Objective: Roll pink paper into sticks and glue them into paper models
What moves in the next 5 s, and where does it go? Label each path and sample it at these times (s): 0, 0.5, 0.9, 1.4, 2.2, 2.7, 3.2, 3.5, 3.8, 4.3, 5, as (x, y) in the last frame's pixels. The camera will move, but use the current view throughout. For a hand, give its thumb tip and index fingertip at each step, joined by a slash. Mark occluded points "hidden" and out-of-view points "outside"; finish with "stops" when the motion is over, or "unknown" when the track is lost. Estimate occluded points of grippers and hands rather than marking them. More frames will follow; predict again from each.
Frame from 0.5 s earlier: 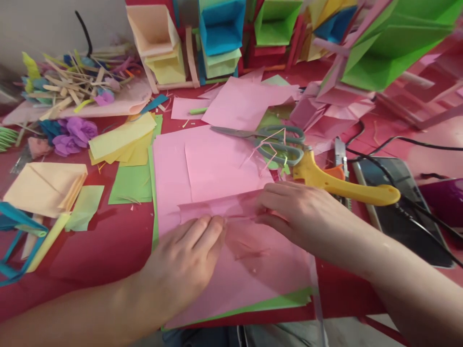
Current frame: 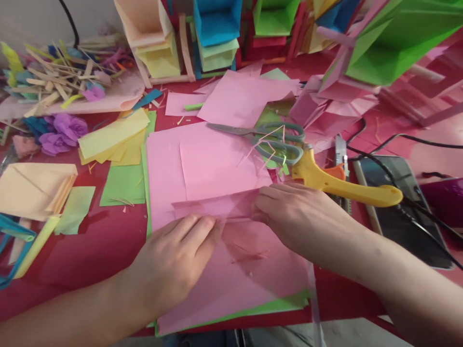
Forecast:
pink paper strip rolled into a stick: (223, 208) (223, 207) (223, 209) (219, 208) (209, 211) (209, 206) (216, 202) (217, 205) stops
left hand: (202, 242)/(222, 222) (199, 241)/(226, 220) (199, 245)/(223, 221) (205, 223)/(221, 219) (193, 222)/(185, 227) (195, 219)/(198, 228) (208, 220)/(212, 224) (209, 220)/(211, 226) (210, 222)/(211, 223) (203, 220)/(204, 228) (202, 214)/(203, 220)
right hand: (265, 208)/(268, 221) (259, 206)/(268, 212) (257, 209)/(259, 216) (243, 224)/(234, 230) (224, 223)/(225, 226) (232, 216)/(222, 220) (240, 219)/(224, 221) (235, 218)/(226, 223) (236, 218)/(229, 224) (237, 212)/(235, 222) (234, 206)/(237, 211)

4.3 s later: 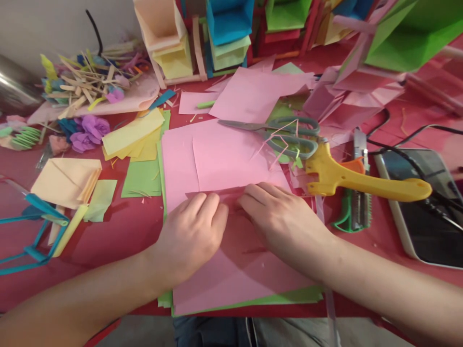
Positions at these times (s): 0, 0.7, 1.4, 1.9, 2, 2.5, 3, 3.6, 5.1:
left hand: (215, 211)/(216, 220) (214, 207)/(215, 212) (213, 215)/(218, 215) (210, 209)/(216, 212) (209, 210)/(216, 210) (207, 204)/(212, 207) (205, 209)/(216, 210) (210, 203)/(216, 207) (212, 203)/(220, 201)
right hand: (249, 206)/(247, 216) (246, 199)/(249, 205) (258, 208)/(254, 220) (255, 204)/(247, 210) (256, 205)/(251, 213) (254, 198)/(253, 206) (256, 203)/(253, 211) (255, 206)/(249, 210) (253, 200)/(248, 207)

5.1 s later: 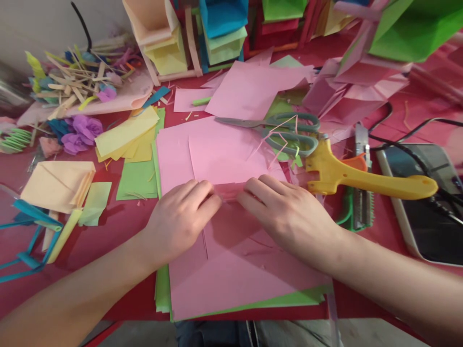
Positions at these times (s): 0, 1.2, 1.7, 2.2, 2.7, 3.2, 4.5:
pink paper strip rolled into a stick: (229, 193) (228, 193) (227, 190) (226, 191) (228, 190) (231, 190) (234, 185)
left hand: (210, 204)/(218, 202) (218, 197)/(215, 200) (207, 196)/(209, 197) (203, 196)/(209, 198) (202, 195)/(212, 195) (206, 197)/(214, 196) (233, 226)/(223, 198)
right hand: (252, 201)/(247, 207) (243, 193)/(242, 199) (247, 188)/(247, 195) (247, 187)/(247, 192) (263, 184)/(251, 191) (261, 187)/(259, 194) (257, 186)/(257, 193)

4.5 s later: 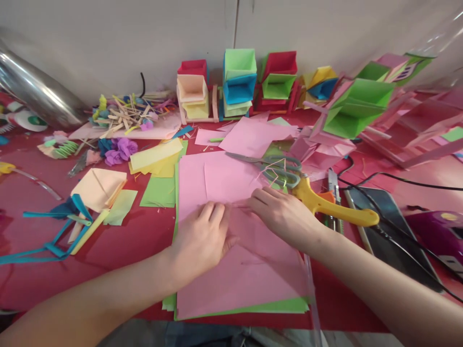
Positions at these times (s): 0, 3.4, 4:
pink paper strip rolled into a stick: (237, 203) (227, 231) (228, 232)
yellow hot glue gun: (318, 204) hidden (265, 214)
left hand: (234, 236)/(227, 213) (235, 254)/(222, 214) (230, 254)/(222, 215)

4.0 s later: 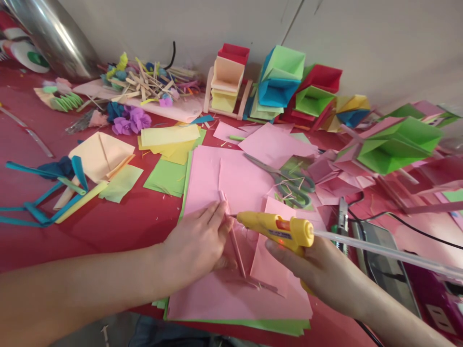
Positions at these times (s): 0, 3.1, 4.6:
pink paper strip rolled into a stick: (234, 237) (233, 236) (233, 227)
yellow hot glue gun: (284, 231) hidden (324, 209)
left hand: (232, 260)/(230, 218) (234, 271)/(228, 218) (219, 217)/(229, 213)

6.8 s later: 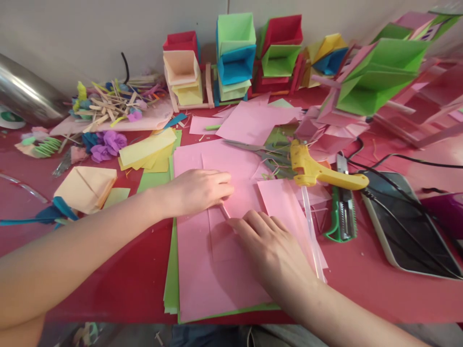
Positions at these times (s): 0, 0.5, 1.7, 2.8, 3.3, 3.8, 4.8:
pink paper strip rolled into a stick: (226, 214) (229, 217) (234, 223) (230, 217) (234, 222) (236, 226) (232, 218)
left hand: (223, 200)/(219, 200) (222, 206)/(221, 205) (217, 217)/(224, 205) (223, 197)/(220, 190) (204, 170)/(198, 153) (208, 173)/(207, 170) (212, 179)/(210, 173)
right hand: (243, 232)/(234, 229) (242, 236)/(233, 226) (266, 240)/(260, 230) (241, 244)/(240, 226) (245, 233)/(247, 223) (239, 195)/(239, 192) (233, 215)/(243, 214)

